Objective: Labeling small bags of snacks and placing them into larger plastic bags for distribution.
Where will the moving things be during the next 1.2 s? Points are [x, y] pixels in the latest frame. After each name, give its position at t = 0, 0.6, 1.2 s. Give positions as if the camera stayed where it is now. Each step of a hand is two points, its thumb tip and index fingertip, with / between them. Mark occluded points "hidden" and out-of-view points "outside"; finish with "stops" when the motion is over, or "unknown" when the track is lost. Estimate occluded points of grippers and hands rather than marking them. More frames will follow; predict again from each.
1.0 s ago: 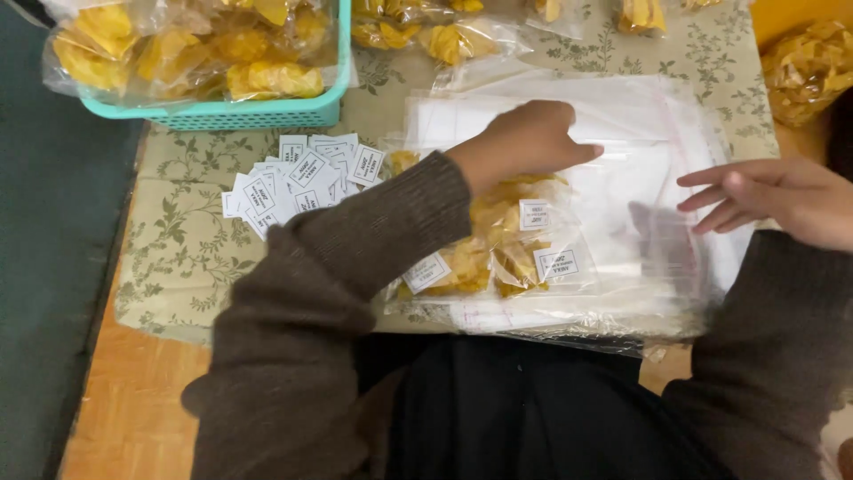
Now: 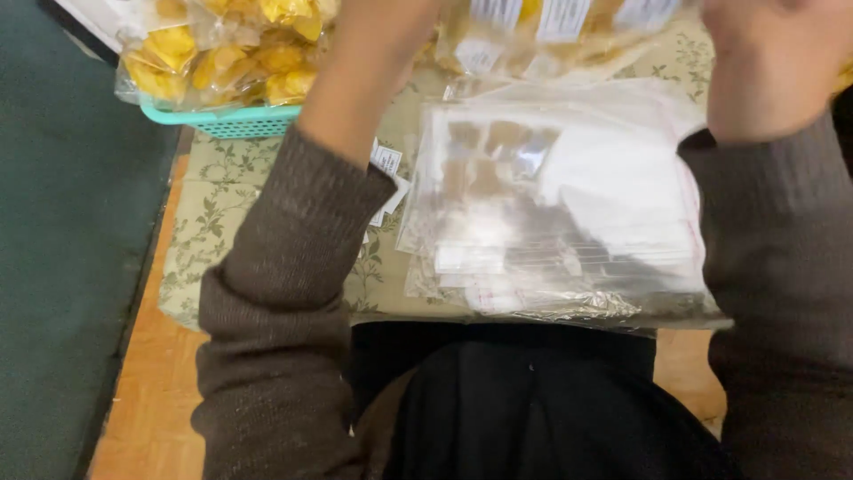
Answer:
large clear plastic bag filled with labeled snack packets: [560, 24] [509, 213] [510, 206]
left hand: [504, 52]/[469, 68] [448, 304]/[455, 301] [446, 279]/[447, 275]
right hand: [720, 4]/[794, 14] [572, 327]/[565, 306] [596, 288]/[590, 295]

